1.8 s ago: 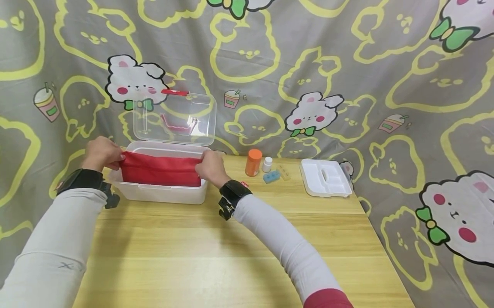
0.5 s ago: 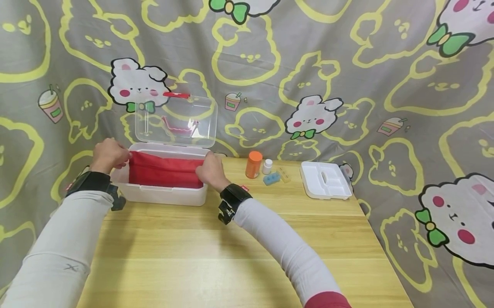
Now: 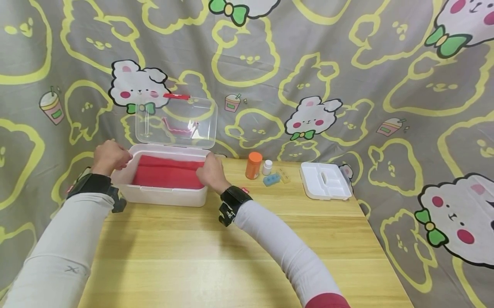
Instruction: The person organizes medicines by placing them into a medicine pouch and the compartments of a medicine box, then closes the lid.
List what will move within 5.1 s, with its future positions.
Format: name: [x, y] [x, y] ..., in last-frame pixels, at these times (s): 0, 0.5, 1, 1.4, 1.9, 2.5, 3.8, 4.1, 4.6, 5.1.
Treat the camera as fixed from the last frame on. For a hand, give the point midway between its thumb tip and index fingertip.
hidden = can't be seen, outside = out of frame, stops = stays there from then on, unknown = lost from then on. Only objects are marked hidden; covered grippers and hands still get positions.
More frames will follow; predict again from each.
white compartment tray: [325, 181] [325, 181] [325, 181] [325, 181] [325, 181] [325, 180] [290, 204] [276, 208] [257, 209] [246, 208]
left hand: [124, 159] [131, 156] [159, 143] [193, 146] [229, 167] [238, 177] [239, 193] [241, 199] [233, 199] [220, 200]
right hand: [203, 164] [213, 160] [269, 154] [319, 165] [331, 172] [329, 179] [292, 198] [276, 202] [256, 202] [244, 201]

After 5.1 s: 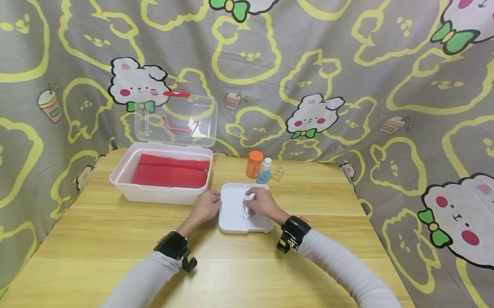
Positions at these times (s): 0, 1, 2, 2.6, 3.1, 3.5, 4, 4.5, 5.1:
orange medicine bottle: [254, 164] [254, 164] [254, 164] [254, 164] [254, 165] [253, 164] [244, 166] [234, 196] [230, 205]
right hand: [245, 201] [244, 202] [259, 153] [256, 159] [256, 160] [255, 156] [247, 157] [236, 182] [232, 190]

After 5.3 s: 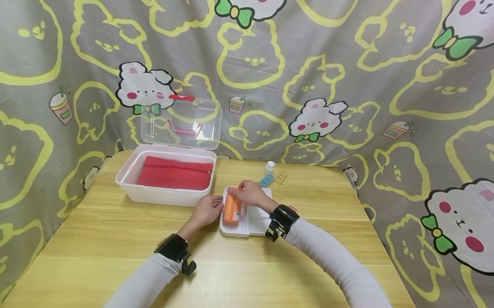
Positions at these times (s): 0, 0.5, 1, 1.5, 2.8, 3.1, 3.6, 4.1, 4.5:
small white pill bottle: [269, 169] [269, 169] [269, 169] [269, 169] [268, 168] [266, 169] [262, 175] [258, 202] [259, 208]
right hand: [234, 192] [233, 196] [233, 197] [246, 177] [270, 164] [270, 162] [268, 170] [261, 194] [266, 206]

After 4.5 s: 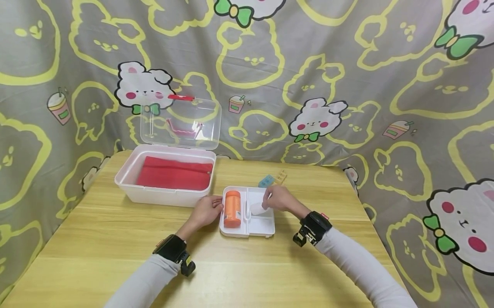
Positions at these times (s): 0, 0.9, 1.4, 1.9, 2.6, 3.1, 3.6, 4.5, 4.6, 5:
blue blister pack: [266, 181] [266, 181] [262, 182] [263, 182] [253, 191] [255, 194] stops
right hand: [266, 206] [271, 182] [267, 179] [269, 182] [258, 190] [260, 195] [261, 188] [283, 175] [283, 177] [285, 184]

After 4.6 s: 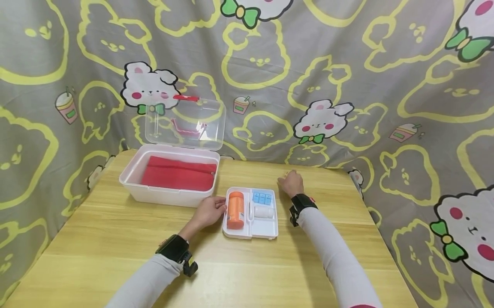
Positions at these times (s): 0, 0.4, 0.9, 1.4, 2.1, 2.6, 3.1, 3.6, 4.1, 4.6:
yellow blister pack: [282, 181] [284, 180] [285, 185] [268, 195] [261, 226] [262, 227] [267, 226] stops
left hand: [226, 204] [226, 204] [226, 204] [226, 204] [226, 204] [226, 203] [235, 190] [256, 204] [254, 210] [253, 200]
right hand: [287, 178] [289, 186] [292, 188] [276, 199] [270, 230] [268, 229] [276, 208] [278, 210] [277, 211] [280, 200]

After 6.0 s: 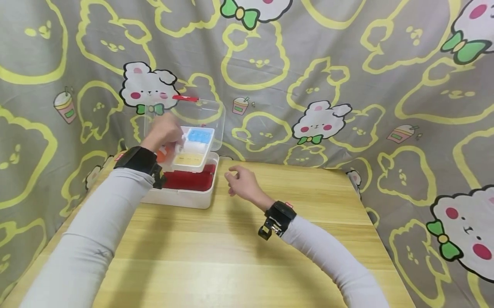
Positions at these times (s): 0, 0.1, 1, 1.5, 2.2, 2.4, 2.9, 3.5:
white compartment tray: [183, 147] [178, 148] [158, 164] [158, 164] [158, 164] [159, 164] [160, 167] [161, 168]
left hand: [177, 140] [173, 140] [153, 155] [153, 154] [153, 156] [153, 158] [155, 160] [156, 163]
right hand: [226, 171] [224, 173] [211, 178] stops

